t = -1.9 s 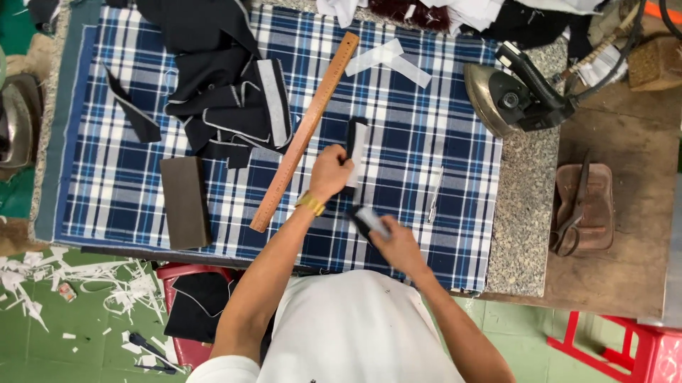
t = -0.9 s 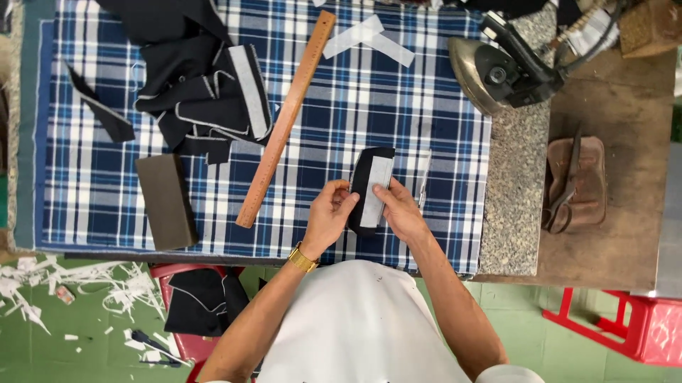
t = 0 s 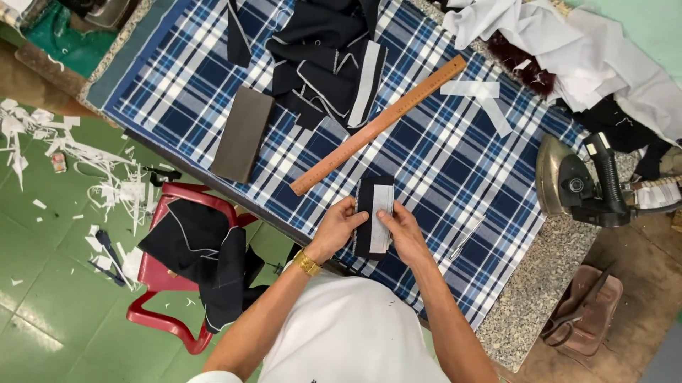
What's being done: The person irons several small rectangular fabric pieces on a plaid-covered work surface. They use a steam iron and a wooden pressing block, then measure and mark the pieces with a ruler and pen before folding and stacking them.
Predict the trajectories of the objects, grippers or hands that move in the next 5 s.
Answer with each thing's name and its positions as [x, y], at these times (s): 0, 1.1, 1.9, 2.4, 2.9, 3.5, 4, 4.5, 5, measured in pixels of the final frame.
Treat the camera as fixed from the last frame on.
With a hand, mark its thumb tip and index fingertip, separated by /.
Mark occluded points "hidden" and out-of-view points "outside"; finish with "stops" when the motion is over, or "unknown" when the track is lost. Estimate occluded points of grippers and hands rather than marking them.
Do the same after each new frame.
clear pen: [467, 235] [467, 235] [467, 235] [467, 235] [467, 235] [467, 235] [473, 236] [478, 237] [454, 197]
black fabric pieces with white interfacing: [375, 216] [409, 231] [402, 220] [406, 226] [407, 227] [421, 209] [456, 143] stops
black fabric piece with long white stripe: [367, 83] [363, 88] [404, 219] hidden hidden hidden hidden hidden hidden
curved black fabric strip: [302, 109] [302, 109] [302, 109] [302, 109] [302, 106] [362, 166] [389, 177] [465, 218] [445, 208]
left hand: [370, 214]/[367, 211] [365, 90]/[359, 88] [399, 224]/[396, 211] [338, 158]/[336, 149] [313, 117]/[310, 114] [371, 150]/[365, 165] [398, 171]/[392, 183] [466, 206]/[460, 221] [430, 215]/[432, 211]
right hand: [377, 211]/[375, 196] [424, 225]/[422, 218] [418, 212]/[415, 199] [420, 222]/[420, 211] [425, 222]/[423, 213] [438, 199]/[441, 193] [470, 194]/[497, 185] [472, 250]/[475, 245] [439, 207]/[441, 201]

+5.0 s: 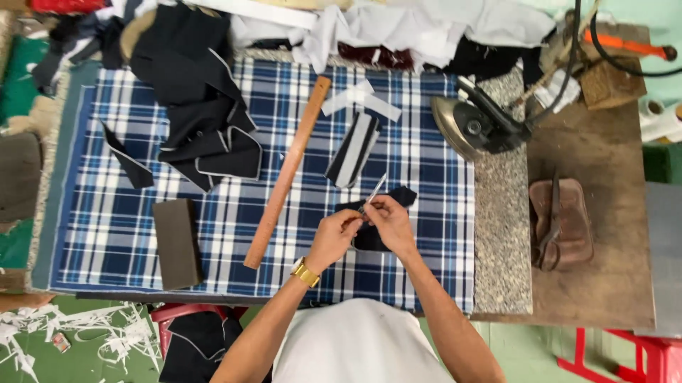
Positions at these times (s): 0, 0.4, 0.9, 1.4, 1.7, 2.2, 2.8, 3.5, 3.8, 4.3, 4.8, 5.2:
steam iron: [478, 122] [478, 122] [478, 122] [478, 122] [468, 121] [469, 145] [470, 202] [470, 204] [469, 204] [445, 229] [379, 230] [421, 206]
clear pen: [373, 194] [335, 141] outside hidden hidden hidden hidden hidden hidden hidden hidden hidden
tapered black fabric strip: [370, 238] [370, 238] [370, 238] [370, 238] [370, 238] [370, 238] [369, 236] [395, 229] [373, 235] [374, 235] [365, 237] [365, 237]
left hand: [359, 220]/[361, 215] [325, 151]/[329, 144] outside [296, 66]/[292, 46] [299, 220]/[292, 207] [332, 212]/[325, 201] [344, 232]/[344, 226] [375, 249]/[385, 243] [327, 252]/[335, 250] [343, 270]/[348, 260] [344, 234]/[343, 221] [344, 235]/[343, 220]
right hand: [366, 208]/[367, 202] [333, 140]/[334, 140] [387, 84]/[388, 72] [464, 125]/[478, 99] [469, 122]/[483, 93] [470, 131]/[488, 122] [471, 190]/[478, 197] [468, 188]/[477, 171] [462, 187]/[467, 188] [425, 212]/[439, 201] [358, 221]/[376, 212] [405, 186]/[423, 183]

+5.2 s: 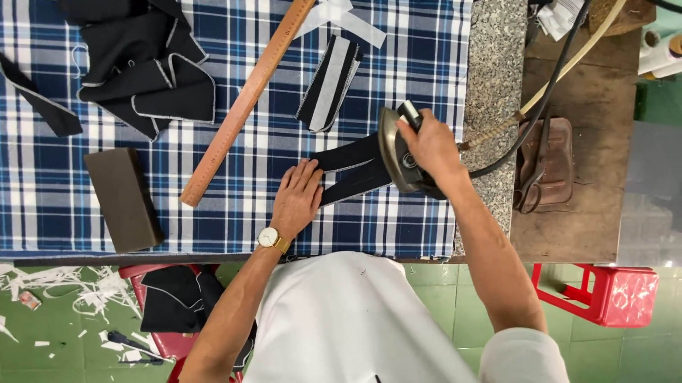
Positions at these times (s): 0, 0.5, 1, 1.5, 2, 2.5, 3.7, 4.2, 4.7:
steam iron: [409, 152] [417, 151] [422, 154] [385, 176] [332, 176] [401, 163] [322, 206] [405, 190] [420, 190]
left hand: [323, 186]/[322, 169] [416, 212]/[399, 202] [331, 187]/[322, 182] [282, 206]/[278, 189] [262, 197]/[261, 191] [266, 196]/[262, 191] [251, 200]/[254, 196] [260, 200]/[258, 201] [264, 197]/[260, 198]
right hand: [393, 130]/[412, 125] [409, 119]/[424, 119] [409, 124]/[421, 128] [357, 162]/[377, 152] [290, 178]/[305, 167] [379, 151]/[398, 150] [288, 246]/[293, 230] [387, 197]/[394, 194] [396, 177]/[414, 173]

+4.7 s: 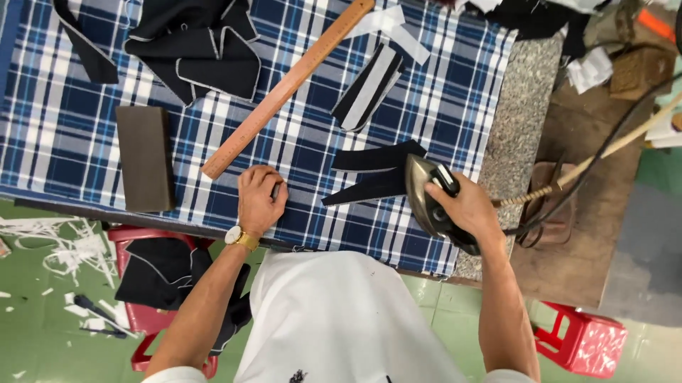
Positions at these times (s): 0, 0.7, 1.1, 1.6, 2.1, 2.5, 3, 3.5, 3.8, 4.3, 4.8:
steam iron: [441, 202] [375, 174] [448, 171] [474, 186] [485, 187] [483, 183] [480, 181] stops
curved black fabric strip: [377, 159] [377, 159] [377, 159] [377, 159] [377, 159] [429, 155] [403, 153] [416, 153] [428, 80] [378, 83] hidden
tapered black fabric strip: [368, 189] [368, 189] [368, 189] [418, 178] [581, 164] hidden hidden hidden hidden hidden hidden
left hand: [285, 182]/[281, 182] [285, 182]/[282, 182] [291, 182]/[288, 180] [348, 198]/[345, 196] [444, 172]/[439, 173] [395, 160]/[392, 163] [375, 158]/[367, 145] [402, 163]/[397, 161] [432, 88]/[426, 77] [358, 110]/[341, 105] [366, 118]/[351, 107]
right hand: [422, 185]/[436, 185] [341, 166]/[359, 164] [444, 140]/[457, 158] [480, 152]/[486, 172] [490, 149]/[492, 169] [486, 150]/[490, 169] [480, 144]/[488, 167] [475, 145]/[486, 164] [479, 145]/[487, 163] [474, 147]/[483, 164] [472, 151]/[484, 166]

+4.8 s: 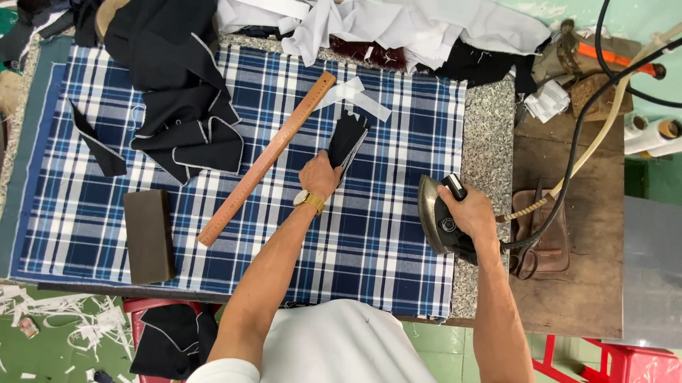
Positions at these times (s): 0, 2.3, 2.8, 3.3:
steam iron: [448, 217] hidden hidden [434, 176]
black fabric pieces with white interfacing: [344, 146] outside outside [102, 370]
left hand: [341, 170]/[326, 162] [154, 373]/[151, 376] outside [134, 350]/[146, 346]

